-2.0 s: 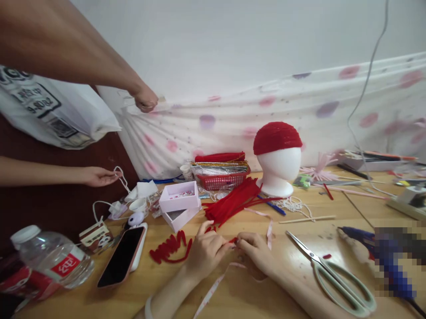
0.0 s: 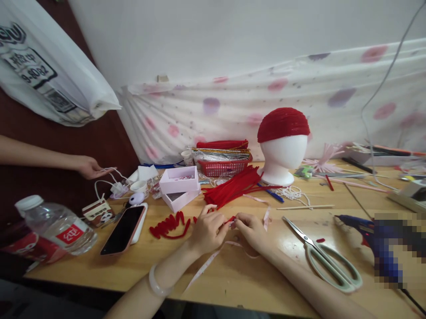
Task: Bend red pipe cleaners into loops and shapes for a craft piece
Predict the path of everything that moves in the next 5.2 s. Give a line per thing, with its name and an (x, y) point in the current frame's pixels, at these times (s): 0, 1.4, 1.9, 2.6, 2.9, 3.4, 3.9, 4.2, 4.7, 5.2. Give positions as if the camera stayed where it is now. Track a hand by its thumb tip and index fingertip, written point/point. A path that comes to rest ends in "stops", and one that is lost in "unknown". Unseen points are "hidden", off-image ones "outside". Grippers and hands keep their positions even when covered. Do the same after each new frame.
short red pipe cleaner piece: (232, 220) (241, 206) (240, 210) (239, 208) (240, 210) (235, 210) (232, 210) (234, 209) (236, 216) (239, 216)
left hand: (228, 221)/(227, 230) (239, 205)/(236, 210) (240, 208)/(235, 219) (233, 208)/(234, 209) (234, 211)/(231, 220) (229, 207)/(227, 217) (226, 205)/(226, 209) (227, 206)/(230, 207) (229, 211)/(236, 211) (232, 214)/(241, 214)
right hand: (236, 223)/(235, 231) (244, 211)/(241, 219) (243, 211)/(241, 220) (244, 211)/(239, 220) (244, 213)/(242, 223) (243, 214)/(242, 225) (234, 216)/(236, 223) (236, 216)/(237, 221) (240, 219)/(247, 228) (240, 218)/(241, 223)

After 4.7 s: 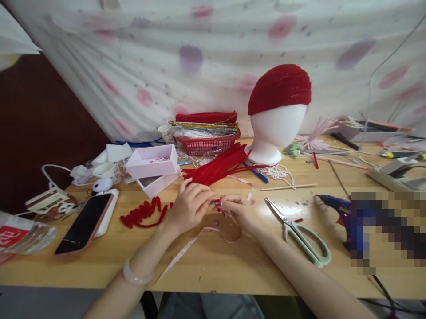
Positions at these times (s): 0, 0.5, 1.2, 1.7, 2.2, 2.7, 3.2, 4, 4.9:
short red pipe cleaner piece: (216, 202) (218, 203) (222, 205) (224, 201) (219, 206) (215, 203) (208, 204) (209, 205) (212, 201)
left hand: (207, 198)/(216, 197) (211, 200)/(221, 200) (218, 201)/(224, 204) (220, 196)/(225, 198) (216, 200)/(222, 202) (212, 205)/(222, 201) (131, 243)/(140, 224) (50, 256)/(51, 261) unknown
right hand: (219, 206)/(227, 214) (219, 206)/(219, 210) (224, 207)/(224, 208) (225, 199)/(227, 205) (222, 203)/(223, 210) (220, 202)/(222, 209) (218, 205)/(223, 213) (216, 203)/(222, 214) (220, 198)/(224, 210)

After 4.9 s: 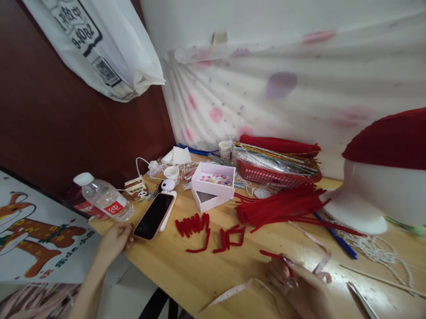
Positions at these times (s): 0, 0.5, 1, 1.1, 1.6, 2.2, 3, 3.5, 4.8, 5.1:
short red pipe cleaner piece: (272, 255) (272, 255) (275, 255) (273, 256) (275, 265) (275, 268) (274, 263) (274, 263) (276, 270) (264, 260)
right hand: (284, 258)/(288, 278) (284, 259)/(286, 277) (287, 259)/(288, 278) (286, 260)/(287, 279) (280, 270)/(281, 281) (276, 268)/(285, 290) (276, 268)/(283, 290) (276, 268)/(285, 289) (272, 281)/(282, 300) (270, 279)/(265, 280)

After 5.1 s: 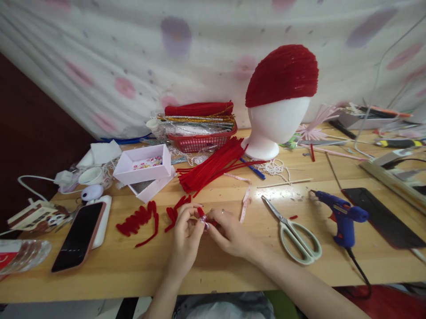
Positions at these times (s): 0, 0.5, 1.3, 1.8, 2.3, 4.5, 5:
short red pipe cleaner piece: (202, 214) (204, 225) (198, 220) (199, 218) (200, 216) hidden hidden
left hand: (203, 218)/(204, 215) (202, 213)/(199, 224) (199, 222)/(192, 220) (195, 215)/(190, 210) (204, 222)/(198, 211) unknown
right hand: (208, 225)/(205, 228) (206, 230)/(211, 238) (209, 222)/(209, 230) (206, 223)/(211, 232) (207, 225)/(212, 231) outside (415, 188)/(411, 171)

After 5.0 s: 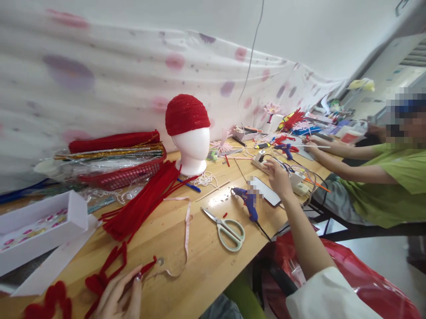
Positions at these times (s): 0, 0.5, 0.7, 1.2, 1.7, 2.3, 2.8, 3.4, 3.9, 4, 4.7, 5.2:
short red pipe cleaner piece: hidden (149, 267) (149, 267) (151, 268) (160, 261) (167, 270) (160, 275) (156, 294) (138, 309) (133, 309) outside outside
right hand: (267, 170)/(264, 161) (276, 171)/(272, 169) (274, 171)/(271, 175) (279, 171)/(273, 174) (227, 244)/(221, 226) (172, 266)/(173, 287) (165, 269)/(168, 294) (159, 284)/(165, 315) (142, 309)/outside (137, 313)/outside outside outside

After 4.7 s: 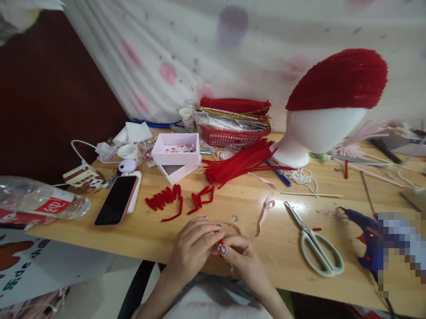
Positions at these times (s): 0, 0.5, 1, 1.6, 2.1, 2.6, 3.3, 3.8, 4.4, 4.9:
short red pipe cleaner piece: (220, 241) (223, 249) (229, 252) (193, 212) (177, 191) stops
short red pipe cleaner piece: (179, 214) (179, 214) (179, 214) (179, 214) (179, 214) (179, 211) (178, 208) (219, 223) (243, 234) (242, 233)
left hand: (217, 239)/(225, 237) (219, 244)/(231, 242) (231, 256)/(239, 249) (193, 228)/(209, 224) (177, 223)/(189, 216) (187, 213)/(193, 200) (172, 216)/(174, 217) (207, 231)/(205, 231) (252, 250)/(248, 245) unknown
right hand: (218, 245)/(215, 258) (221, 255)/(219, 264) (230, 256)/(238, 270) (318, 275)/(309, 240) unknown

